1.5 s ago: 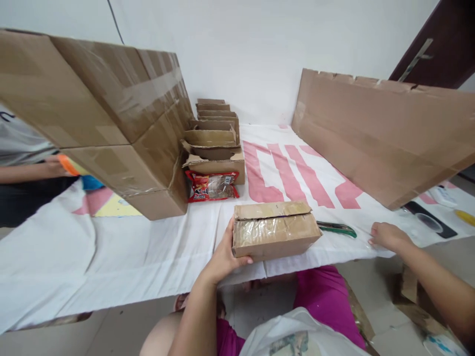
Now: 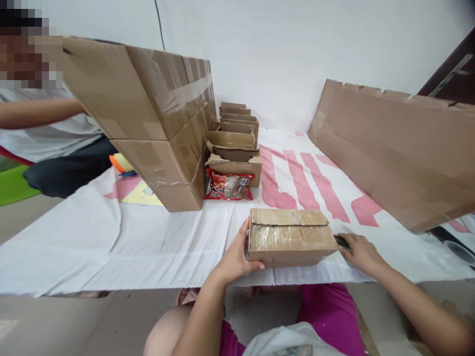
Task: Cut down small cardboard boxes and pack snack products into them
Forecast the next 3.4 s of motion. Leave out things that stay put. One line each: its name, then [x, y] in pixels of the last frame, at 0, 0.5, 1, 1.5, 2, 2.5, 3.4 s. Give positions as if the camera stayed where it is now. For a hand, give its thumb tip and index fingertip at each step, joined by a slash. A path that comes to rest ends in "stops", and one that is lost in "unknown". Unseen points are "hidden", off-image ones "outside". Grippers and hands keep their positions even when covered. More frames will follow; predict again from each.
green utility knife: [344, 242] [362, 222] [339, 232] [332, 211] [333, 204] [336, 207] [328, 217]
right hand: [340, 243]/[338, 235] [359, 230]/[355, 215] [348, 234]/[331, 221] [339, 212]/[324, 205] [327, 208]/[318, 204] [327, 213]/[318, 209] [329, 218]/[320, 210]

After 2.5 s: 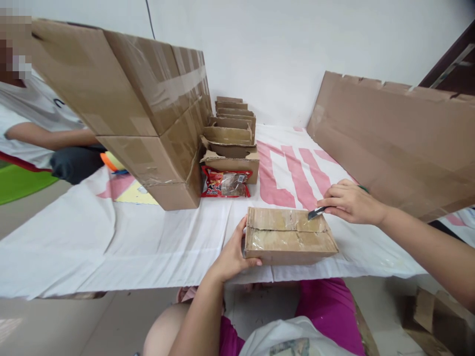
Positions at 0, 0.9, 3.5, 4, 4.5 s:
green utility knife: [334, 204] [327, 213] hidden hidden [337, 242]
left hand: [264, 264]/[248, 215] [264, 265]/[246, 215] [227, 234]/[229, 234] [230, 239]/[232, 237] [229, 271]/[231, 270]

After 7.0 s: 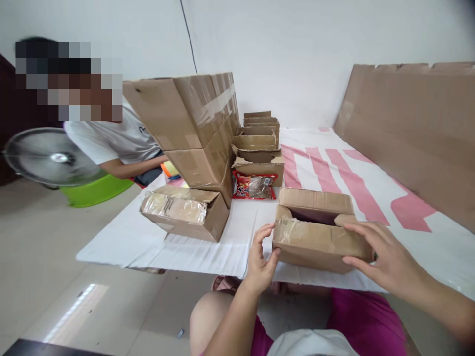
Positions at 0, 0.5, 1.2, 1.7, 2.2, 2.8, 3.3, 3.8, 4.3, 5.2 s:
small taped cardboard box: [319, 231] [315, 241] [318, 245] [318, 245] [313, 238] [275, 206] [267, 169] stops
purple tissue pack: hidden [310, 241] [309, 238] [311, 243] [325, 238] [365, 243] [334, 254] [353, 184] [272, 247] [260, 216]
left hand: [274, 249]/[270, 232] [265, 261]/[280, 251] [282, 268]/[271, 231] [281, 283]/[264, 215] [281, 276]/[256, 215] [251, 237]/[223, 204] [281, 262]/[276, 246] [358, 202]/[329, 178] [260, 249]/[245, 238] [254, 231]/[253, 214]
right hand: [344, 251]/[344, 226] [332, 257]/[327, 251] [321, 239]/[322, 241] [322, 234]/[320, 243] [349, 227]/[342, 232] [387, 236]/[385, 239] [353, 262]/[352, 244] [364, 190]/[362, 178] [300, 263]/[292, 237] [294, 266]/[290, 265]

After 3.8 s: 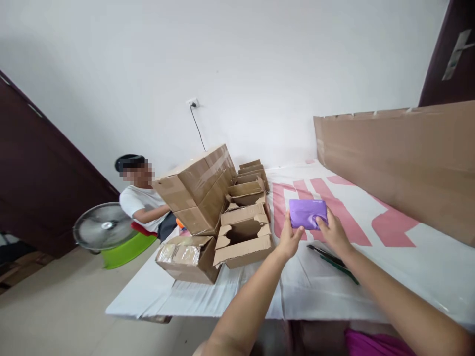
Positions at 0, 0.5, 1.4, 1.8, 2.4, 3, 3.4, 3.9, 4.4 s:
purple tissue pack: [308, 214] [254, 281] [249, 252] [249, 237] [265, 235] stops
small taped cardboard box: [188, 258] [188, 258] [188, 258] [188, 258] [192, 260] [203, 268] [216, 267] [230, 269] [302, 277]
left hand: [307, 229]/[292, 211] [244, 283]/[234, 275] [246, 268]/[244, 252] [250, 249]/[244, 235] [171, 253]/[158, 250] [181, 279]/[171, 274] [182, 286]/[183, 281] [197, 293]/[199, 290] [256, 288]/[260, 282]
right hand: [318, 217]/[320, 206] [281, 295]/[276, 269] [279, 300]/[277, 299] [280, 298]/[277, 299] [279, 298]/[278, 298] [279, 297]/[276, 290] [277, 287]/[274, 271] [281, 287]/[282, 256] unknown

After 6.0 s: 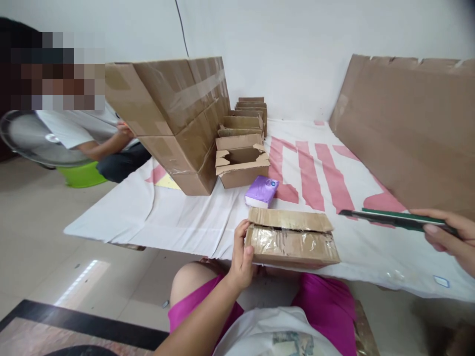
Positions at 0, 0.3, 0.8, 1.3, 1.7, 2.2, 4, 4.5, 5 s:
green utility knife: [401, 220] [354, 235] [350, 239] [355, 243] stops
purple tissue pack: [261, 192] [261, 192] [261, 192] [261, 192] [261, 192] [261, 192] [266, 190] [239, 189] [238, 190]
small taped cardboard box: [291, 240] [292, 240] [293, 249] [290, 246] [292, 243] [289, 242] [292, 252] stops
left hand: [248, 247]/[248, 224] [250, 244]/[250, 225] [253, 288]/[267, 274] [267, 263]/[263, 267] [264, 263]/[262, 267] [264, 261]/[262, 265] [266, 207]/[264, 191] [230, 198]/[234, 189] [236, 220]/[233, 207]
right hand: [415, 225]/[407, 214] [360, 235]/[354, 230] [349, 236]/[346, 232] [295, 235]/[288, 225] [289, 226]/[290, 232] [301, 216]/[300, 221] unknown

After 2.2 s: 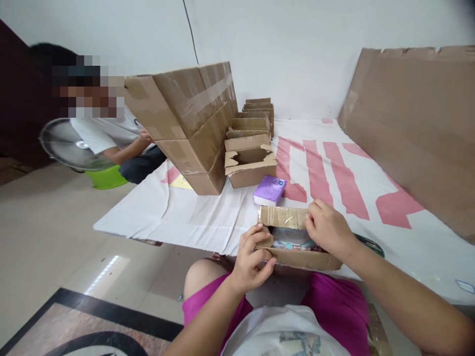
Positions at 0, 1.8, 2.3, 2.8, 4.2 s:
purple tissue pack: [269, 191] [273, 189] [248, 189] stops
small taped cardboard box: [297, 240] [301, 250] [301, 250] [301, 250] [305, 248]
left hand: [272, 257]/[271, 261] [274, 206]/[272, 190] [239, 198]/[243, 188] [244, 218]/[242, 206] [278, 231]/[275, 220]

